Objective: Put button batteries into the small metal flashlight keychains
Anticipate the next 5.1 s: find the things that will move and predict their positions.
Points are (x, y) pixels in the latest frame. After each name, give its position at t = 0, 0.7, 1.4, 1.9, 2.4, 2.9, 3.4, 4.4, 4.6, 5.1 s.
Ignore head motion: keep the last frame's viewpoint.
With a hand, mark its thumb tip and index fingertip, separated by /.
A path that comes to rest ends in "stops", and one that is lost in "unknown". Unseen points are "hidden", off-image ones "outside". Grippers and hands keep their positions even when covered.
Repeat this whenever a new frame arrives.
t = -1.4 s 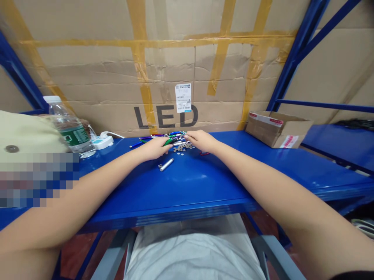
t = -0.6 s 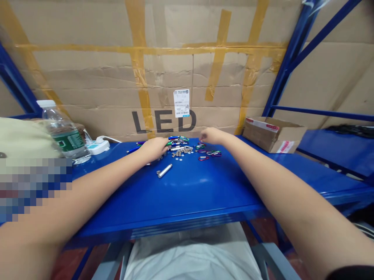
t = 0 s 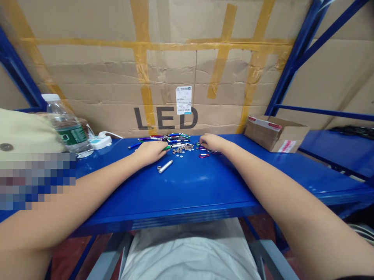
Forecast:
green metal flashlight: (167, 148) (167, 149) (167, 148) (168, 148) (170, 149) (170, 147) (176, 131) hidden hidden hidden
red metal flashlight: (148, 160) (148, 160) (148, 160) (148, 160) (148, 160) (148, 160) (148, 160) (140, 160) (160, 143) (169, 153)
small carabiner clip: (200, 145) (190, 141) (175, 146) (177, 145) (178, 145) (178, 146) (180, 133) hidden hidden hidden
left hand: (167, 150)/(163, 152) (168, 151)/(168, 150) (172, 149)/(170, 154) (173, 150)/(168, 155) (175, 152)/(171, 155) (174, 149)/(170, 152) (177, 132)/(174, 132) (151, 158)/(150, 157) (165, 145)/(165, 143) (172, 155)/(174, 152)
right hand: (203, 144)/(202, 144) (192, 142)/(191, 143) (176, 152)/(177, 150) (180, 148)/(181, 147) (178, 146)/(180, 145) (178, 150)/(179, 152) (193, 135)/(191, 135) (198, 157)/(197, 155) (198, 156)/(197, 158) (181, 151)/(182, 153)

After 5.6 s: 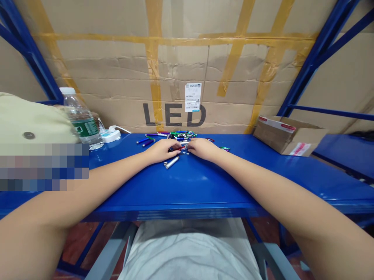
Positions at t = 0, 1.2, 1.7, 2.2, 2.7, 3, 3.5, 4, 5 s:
right hand: (190, 148)/(190, 151) (186, 147)/(182, 145) (194, 144)/(192, 145) (193, 146)/(191, 147) (181, 145)/(178, 145) (183, 144)/(180, 144) (184, 147)/(181, 147) (188, 151)/(184, 150) (185, 144)/(183, 145)

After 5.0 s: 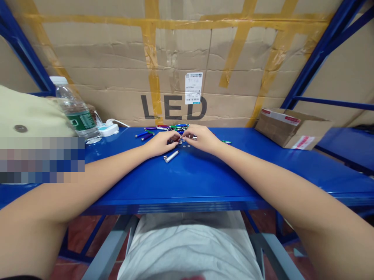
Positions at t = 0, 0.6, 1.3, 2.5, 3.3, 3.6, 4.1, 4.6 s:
red metal flashlight: (174, 140) (174, 141) (175, 141) (176, 141) (168, 131) (170, 133) (175, 139) (177, 139)
silver flashlight end cap: hidden hidden hidden hidden (171, 142) (177, 144) (185, 136) (184, 137)
left hand: (177, 143)/(181, 141) (177, 144)/(181, 141) (177, 144)/(181, 142) (178, 145)/(183, 142) (172, 132)/(172, 128) (173, 135)/(175, 130) (177, 143)/(182, 139) (178, 142)/(183, 138)
right hand: (185, 138)/(183, 139) (190, 146)/(189, 147) (189, 147)/(189, 149) (182, 139)/(184, 138) (177, 143)/(169, 146) (181, 144)/(175, 147) (187, 138)/(186, 136) (185, 141)/(185, 136)

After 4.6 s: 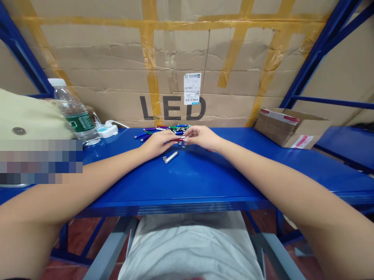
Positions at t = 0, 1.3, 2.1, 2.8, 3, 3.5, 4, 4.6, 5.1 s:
right hand: (184, 141)/(184, 136) (183, 137)/(186, 142) (184, 141)/(188, 147) (185, 132)/(191, 143) (185, 129)/(190, 142) (184, 135)/(188, 145) (186, 138)/(189, 141) (187, 142)/(191, 143) (183, 131)/(186, 144)

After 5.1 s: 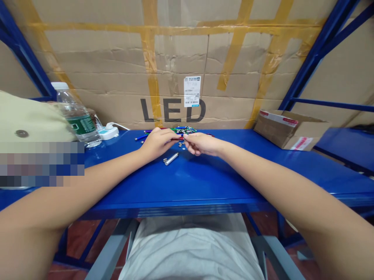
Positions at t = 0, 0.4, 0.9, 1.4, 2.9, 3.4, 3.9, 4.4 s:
red carabiner clip: hidden hidden hidden (208, 151) (183, 137) stops
left hand: (178, 140)/(181, 138) (179, 142)/(181, 139) (179, 144)/(183, 142) (180, 146)/(183, 143) (179, 136)/(176, 143) (181, 139)/(174, 144) (180, 145)/(177, 149) (182, 142)/(179, 148)
right hand: (183, 133)/(186, 146) (187, 140)/(190, 142) (186, 143)/(191, 149) (214, 152)/(213, 151) (185, 138)/(187, 141) (183, 141)/(186, 144) (188, 136)/(189, 135) (186, 136)/(188, 135)

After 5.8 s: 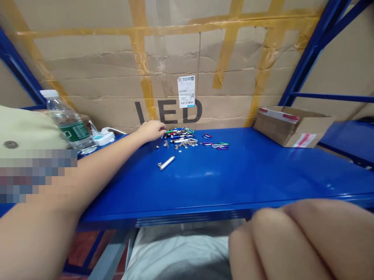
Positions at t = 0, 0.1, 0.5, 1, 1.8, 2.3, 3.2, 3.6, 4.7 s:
second red metal flashlight: (157, 133) (157, 133) (157, 133) (157, 133) (157, 133) (157, 133) (152, 133) (145, 136) (175, 145)
bunch of blue, green and purple flashlights: hidden hidden (143, 141) (144, 140) (151, 156) (148, 154) (148, 154) (148, 154) hidden
left hand: (165, 131)/(166, 132) (154, 137)/(154, 136) (147, 143)/(147, 141) (151, 140)/(149, 130) (156, 143)/(158, 140) (161, 135)/(160, 134) (154, 132)/(156, 132) (144, 139)/(142, 139) (179, 148)/(181, 146)

